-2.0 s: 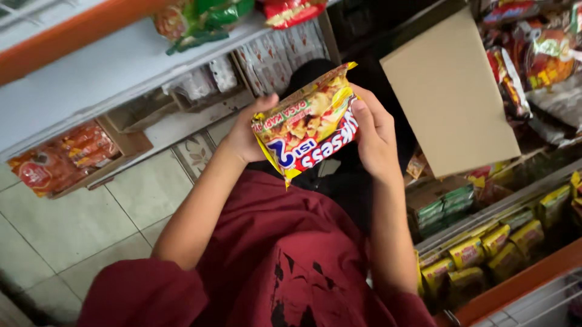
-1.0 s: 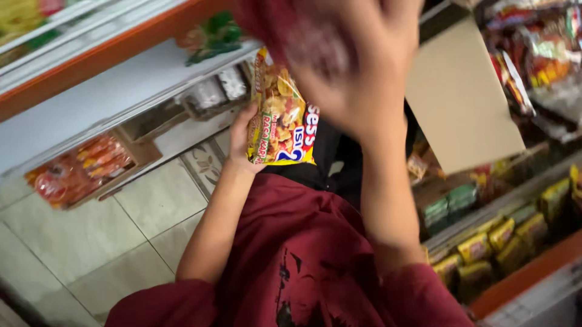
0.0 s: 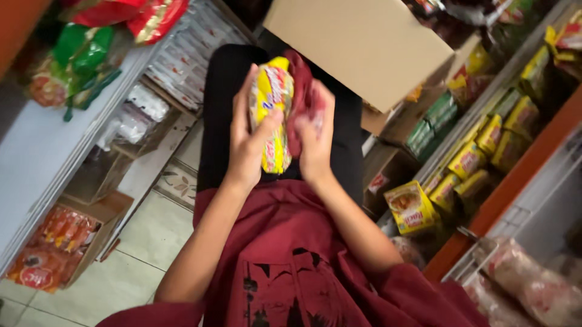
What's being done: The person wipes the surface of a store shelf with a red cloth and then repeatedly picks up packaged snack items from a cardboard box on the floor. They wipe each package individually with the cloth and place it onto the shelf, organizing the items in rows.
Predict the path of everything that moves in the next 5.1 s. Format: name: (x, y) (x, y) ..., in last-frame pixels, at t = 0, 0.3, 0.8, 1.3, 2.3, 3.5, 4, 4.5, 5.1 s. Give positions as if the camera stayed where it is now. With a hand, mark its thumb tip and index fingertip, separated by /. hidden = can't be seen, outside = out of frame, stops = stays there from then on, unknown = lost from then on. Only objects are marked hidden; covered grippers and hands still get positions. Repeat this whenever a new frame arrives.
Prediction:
yellow Sukses noodle packet: (274, 114) (259, 87) (307, 113) (260, 110) (114, 102) outside outside outside hidden
red striped cloth: (301, 95) (292, 101) (334, 127) (297, 128) outside outside stops
left hand: (277, 113)/(254, 68) (265, 87)/(254, 52) (291, 100)/(281, 64) (292, 125)/(220, 68) (76, 98)/(76, 75) outside outside outside outside
right hand: (296, 123)/(310, 86) (290, 128)/(306, 90) (346, 107)/(314, 95) (306, 136)/(307, 101) outside outside outside outside outside

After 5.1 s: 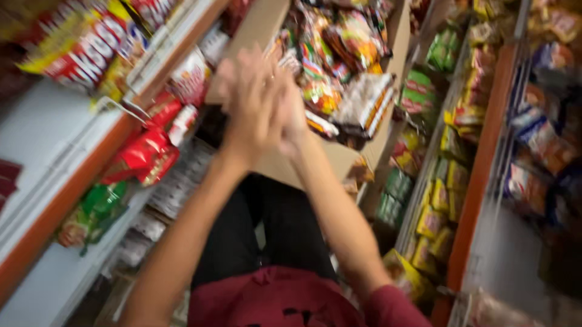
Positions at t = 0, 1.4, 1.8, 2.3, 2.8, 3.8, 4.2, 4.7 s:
red striped cloth: (7, 182) (7, 182) (7, 182) (7, 182) (7, 182) (95, 168) outside outside
black Indomie noodle packet: (364, 100) (405, 93) (406, 90) (380, 88) (287, 224) outside outside outside
left hand: (280, 98)/(275, 67) (393, 130)/(394, 94) (387, 127)/(386, 90) (374, 115)/(344, 97) (281, 224)/(246, 210) outside/(126, 319) (157, 300)/(150, 282) (189, 290)/(165, 295)
right hand: (280, 64)/(248, 56) (398, 131)/(409, 119) (392, 124)/(405, 113) (389, 114)/(385, 115) (298, 200)/(281, 185) (69, 150)/(73, 138) (157, 244)/(149, 231) (190, 321)/(146, 290)

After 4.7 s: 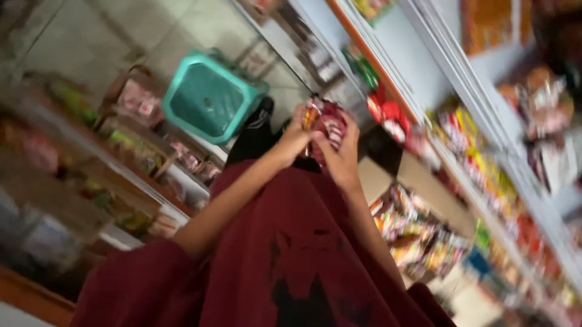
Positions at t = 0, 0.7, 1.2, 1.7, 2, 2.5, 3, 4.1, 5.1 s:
red striped cloth: (331, 130) (329, 109) (306, 134) (315, 128) (309, 142) (315, 140) (307, 142) (416, 129) (383, 26)
black Indomie noodle packet: (314, 114) (312, 114) (322, 119) (346, 126) (340, 137) (349, 137) (341, 144) (384, 110) (372, 10)
teal plastic stool: (209, 100) (209, 100) (209, 100) (248, 92) (256, 102) (238, 100) (249, 105) (220, 66) (220, 66)
left hand: (321, 126)/(316, 106) (317, 121)/(308, 98) (285, 121)/(289, 103) (239, 118)/(217, 123) (232, 122)/(218, 130) (211, 124)/(203, 137) (222, 122)/(208, 131) (384, 116)/(392, 112) (370, 20)/(376, 29)
right hand: (320, 135)/(341, 113) (326, 112)/(337, 87) (340, 109)/(328, 99) (362, 114)/(348, 110) (353, 125)/(342, 121) (360, 123)/(352, 119) (352, 134)/(341, 126) (396, 133)/(405, 118) (360, 56)/(376, 40)

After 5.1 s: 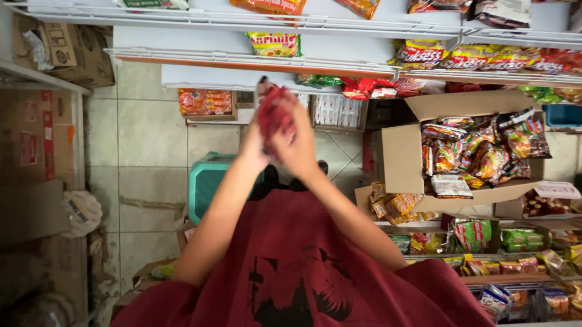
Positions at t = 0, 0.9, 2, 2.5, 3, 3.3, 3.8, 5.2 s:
red striped cloth: (276, 116) (289, 151) (387, 14) stops
black Indomie noodle packet: (265, 91) (272, 98) (208, 61) outside outside outside outside hidden
left hand: (269, 102)/(281, 94) (272, 112)/(269, 102) (197, 69)/(175, 43) outside outside outside outside (410, 157)/(411, 157)
right hand: (286, 126)/(288, 103) (292, 144)/(286, 144) (233, 103)/(238, 59) outside outside outside outside (433, 173)/(445, 168)

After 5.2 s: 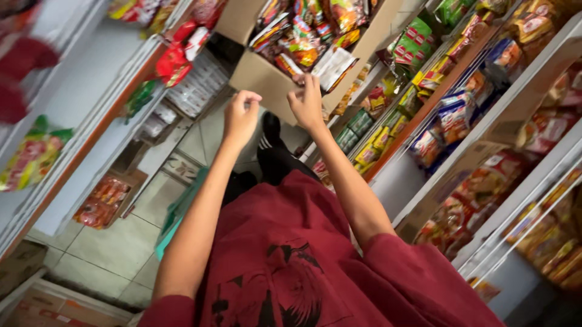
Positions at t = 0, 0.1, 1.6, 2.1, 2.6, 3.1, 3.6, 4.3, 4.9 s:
black Indomie noodle packet: (334, 68) (334, 68) (242, 106) (72, 199) outside outside outside hidden hidden
left hand: (255, 99)/(256, 97) (258, 96)/(260, 93) (229, 111)/(213, 94) (90, 231)/(6, 216) outside outside outside outside (265, 105)/(265, 106)
right hand: (291, 87)/(295, 73) (289, 68)/(294, 49) (251, 105)/(246, 88) (82, 156)/(81, 157) outside outside outside (12, 189)/outside (311, 108)/(316, 91)

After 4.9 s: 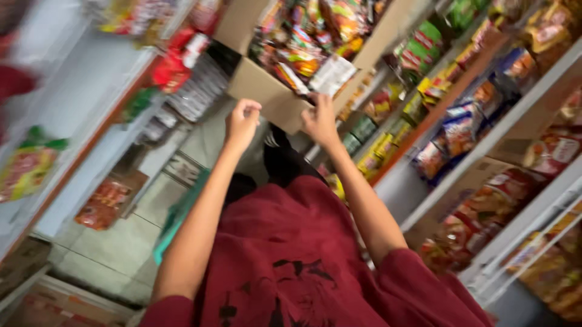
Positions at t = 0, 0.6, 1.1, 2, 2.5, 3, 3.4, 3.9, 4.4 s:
black Indomie noodle packet: (332, 76) (339, 70) (330, 62) (82, 174) outside hidden outside outside outside
left hand: (257, 103)/(257, 104) (315, 103)/(309, 89) (326, 94)/(318, 62) (142, 154)/(116, 136) outside unknown
right hand: (306, 107)/(312, 89) (337, 71)/(350, 70) (338, 65)/(341, 58) (162, 150)/(152, 131) outside outside outside outside outside

